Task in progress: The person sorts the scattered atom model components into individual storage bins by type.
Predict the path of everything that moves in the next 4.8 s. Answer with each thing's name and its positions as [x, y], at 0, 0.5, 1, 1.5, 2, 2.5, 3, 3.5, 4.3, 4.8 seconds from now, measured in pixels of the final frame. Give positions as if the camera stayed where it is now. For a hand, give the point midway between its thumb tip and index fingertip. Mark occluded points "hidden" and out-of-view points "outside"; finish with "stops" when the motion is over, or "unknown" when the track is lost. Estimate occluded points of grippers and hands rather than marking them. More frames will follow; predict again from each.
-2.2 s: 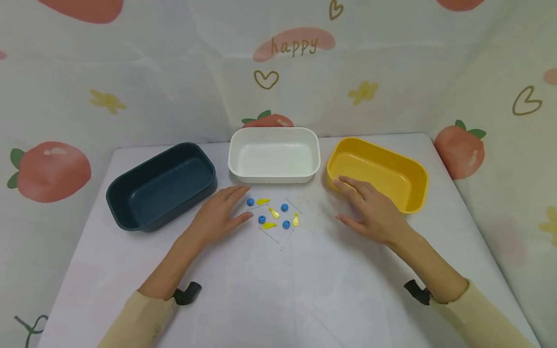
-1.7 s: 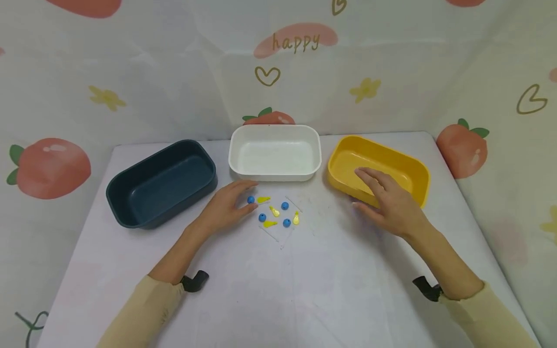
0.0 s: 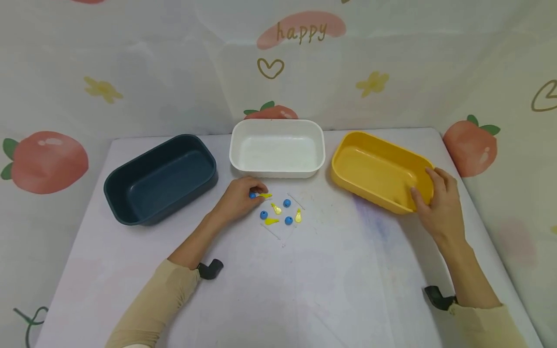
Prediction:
yellow teardrop model piece: [265, 195] [267, 195] [266, 196] [267, 195] [269, 188] [276, 188] [281, 183] [295, 178] [312, 165] [324, 159]
left hand: [262, 196] [262, 195] [261, 198] [262, 196] [263, 190] [271, 188] [277, 186] [291, 180] [310, 165] [322, 160]
right hand: [422, 179] [424, 178] [432, 180] [432, 180] [432, 177] [430, 177] [433, 176] stops

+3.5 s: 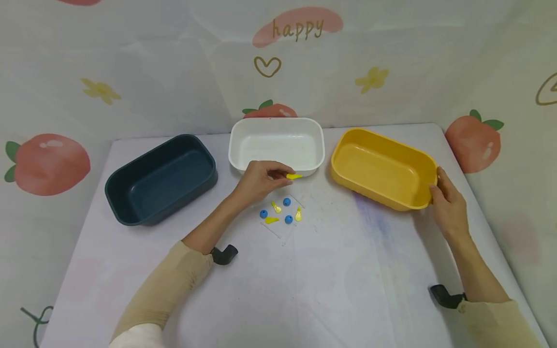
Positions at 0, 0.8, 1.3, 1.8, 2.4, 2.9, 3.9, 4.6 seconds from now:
yellow teardrop model piece: [293, 177] [311, 164] [323, 157] [334, 154] [349, 151] [357, 150] [380, 161] [383, 167]
left hand: [290, 178] [309, 163] [321, 158] [332, 155] [348, 151] [356, 151] [379, 162] [383, 167]

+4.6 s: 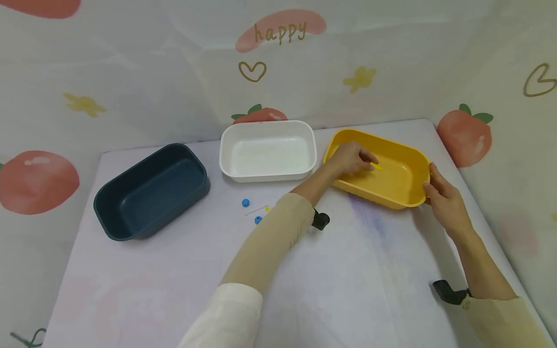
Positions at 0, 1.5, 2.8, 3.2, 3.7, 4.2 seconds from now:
left hand: [375, 166] [370, 173] [372, 155] [359, 161] [337, 168] [312, 178]

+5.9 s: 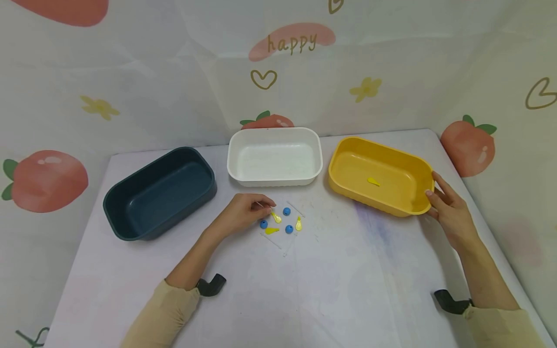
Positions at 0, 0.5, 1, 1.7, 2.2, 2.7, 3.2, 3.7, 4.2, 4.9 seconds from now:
yellow teardrop model piece: [277, 217] [277, 217] [277, 218] [277, 219] [278, 217] [282, 214] [285, 206] [294, 197] [305, 187] [319, 177]
left hand: [269, 211] [269, 211] [270, 216] [272, 220] [273, 219] [274, 215] [280, 207] [290, 197] [302, 187] [315, 178]

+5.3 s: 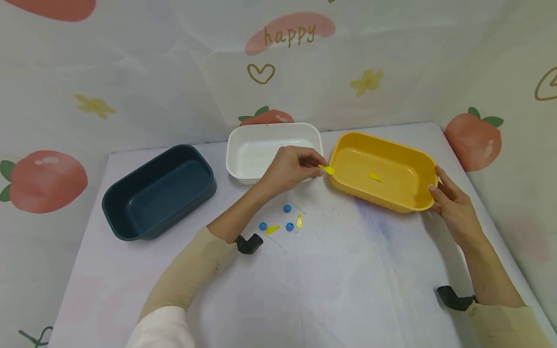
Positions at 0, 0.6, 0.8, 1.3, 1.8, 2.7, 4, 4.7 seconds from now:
yellow teardrop model piece: [327, 169] [343, 166] [347, 166] [355, 167] [362, 166] [381, 174] [378, 183] [373, 185]
left hand: [324, 169] [341, 166] [345, 166] [354, 167] [362, 166] [379, 173] [375, 181] [370, 181]

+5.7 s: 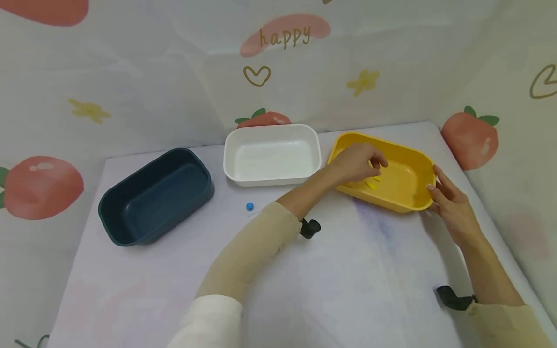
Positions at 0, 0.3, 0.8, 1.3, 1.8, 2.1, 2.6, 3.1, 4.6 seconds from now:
yellow teardrop model piece: [298, 223] [298, 223] [298, 223] [298, 223] [298, 223] [298, 223] [299, 224] [303, 222] [329, 198]
left hand: [382, 169] [364, 176] [343, 191] [319, 203] [302, 216] [298, 219] [298, 224] [298, 222] [323, 198]

